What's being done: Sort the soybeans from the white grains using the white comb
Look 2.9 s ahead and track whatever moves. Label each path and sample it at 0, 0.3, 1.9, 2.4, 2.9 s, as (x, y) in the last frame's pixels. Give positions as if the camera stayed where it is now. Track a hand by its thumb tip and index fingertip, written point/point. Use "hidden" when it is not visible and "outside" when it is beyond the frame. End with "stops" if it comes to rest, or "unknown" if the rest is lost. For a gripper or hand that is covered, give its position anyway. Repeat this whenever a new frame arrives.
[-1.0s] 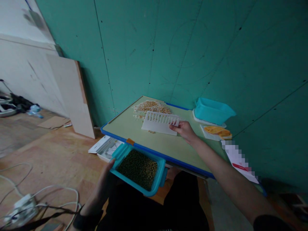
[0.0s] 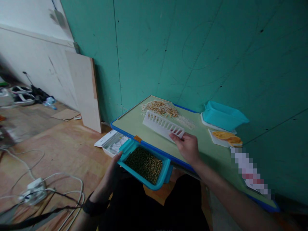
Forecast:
white slotted plastic comb: (163, 126) (159, 111) (152, 116) (152, 125) (175, 137)
teal container of beans: (145, 164) (145, 166) (143, 165) (137, 159) (140, 165)
small cluster of soybeans: hidden hidden (149, 126) (150, 135) (152, 142)
left hand: (123, 152)/(130, 151) (122, 152)/(128, 152) (121, 152)/(129, 152) (115, 147)/(122, 148) (117, 148)/(125, 150)
right hand: (169, 132)/(167, 134) (163, 115)/(164, 117) (156, 119)/(158, 120) (158, 128)/(158, 127) (179, 146)/(178, 148)

